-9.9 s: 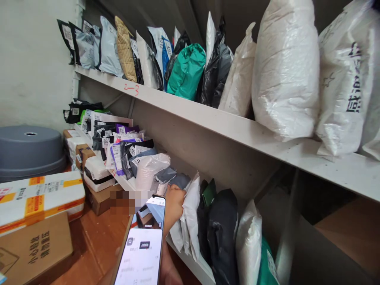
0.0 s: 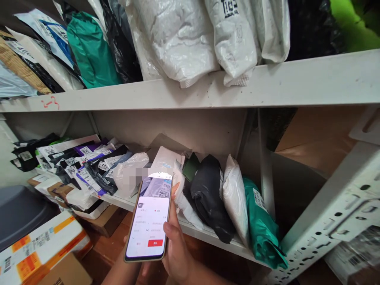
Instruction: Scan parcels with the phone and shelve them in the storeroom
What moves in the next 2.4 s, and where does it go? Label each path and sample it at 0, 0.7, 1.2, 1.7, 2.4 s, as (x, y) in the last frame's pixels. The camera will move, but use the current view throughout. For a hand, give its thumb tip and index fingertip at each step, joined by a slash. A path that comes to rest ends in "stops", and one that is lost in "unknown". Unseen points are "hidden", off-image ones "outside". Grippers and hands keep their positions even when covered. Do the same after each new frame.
smartphone: (150, 218) (154, 217) (150, 220) (132, 236) (130, 236)
flat white parcel with shipping label: (165, 163) hidden hidden (164, 170) (165, 171)
right hand: (163, 222)/(160, 191) (170, 215)/(165, 190) (151, 253)/(156, 197) outside/(131, 218) outside/(132, 212)

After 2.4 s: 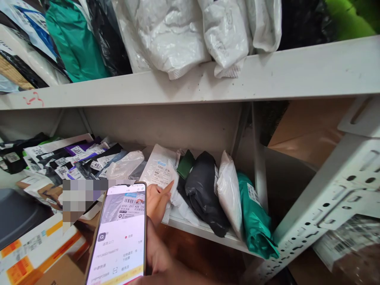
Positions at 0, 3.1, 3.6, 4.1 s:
smartphone: (120, 236) (156, 210) (138, 246) (161, 227)
right hand: outside/(123, 211) (161, 224)/(159, 190) (151, 266)/(135, 210) (174, 238)/(158, 194)

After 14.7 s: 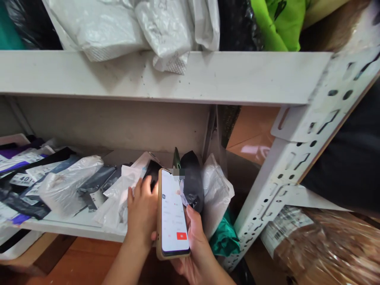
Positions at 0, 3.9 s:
smartphone: (174, 212) (138, 263)
crumpled white mailer: (132, 179) (139, 172)
right hand: (185, 203)/(160, 211) (139, 267)/(146, 214)

